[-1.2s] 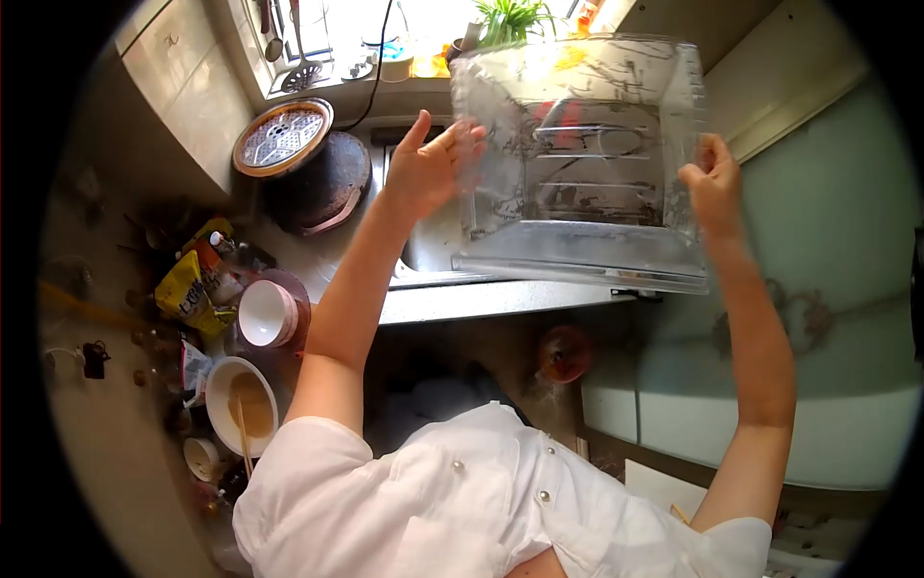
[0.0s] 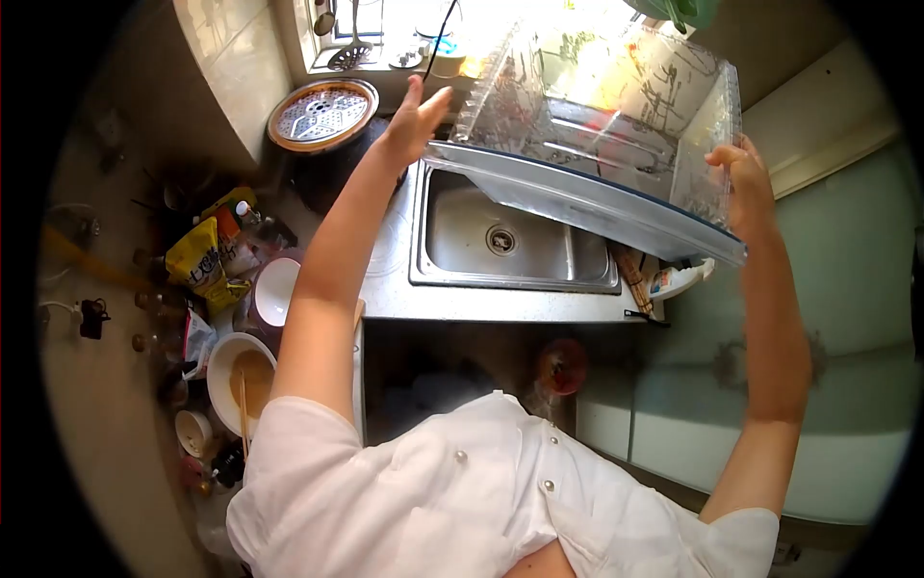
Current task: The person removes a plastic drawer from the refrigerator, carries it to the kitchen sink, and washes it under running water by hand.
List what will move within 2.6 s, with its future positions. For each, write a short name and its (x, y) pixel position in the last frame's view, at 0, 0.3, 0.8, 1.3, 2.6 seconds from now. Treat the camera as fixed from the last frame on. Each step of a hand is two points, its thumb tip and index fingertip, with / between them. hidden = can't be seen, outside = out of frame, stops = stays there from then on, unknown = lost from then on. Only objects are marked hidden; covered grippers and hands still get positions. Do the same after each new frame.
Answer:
clear plastic refrigerator drawer: (595, 137) (589, 135) (626, 228) (670, 396) (648, 565)
left hand: (411, 76)/(447, 93) (389, 71)/(446, 83) (508, 130)/(529, 129) (648, 324)/(653, 306) (702, 569)/(712, 563)
right hand: (714, 154)/(716, 137) (711, 153)/(711, 135) (734, 249)/(739, 232) (700, 445)/(710, 438) outside

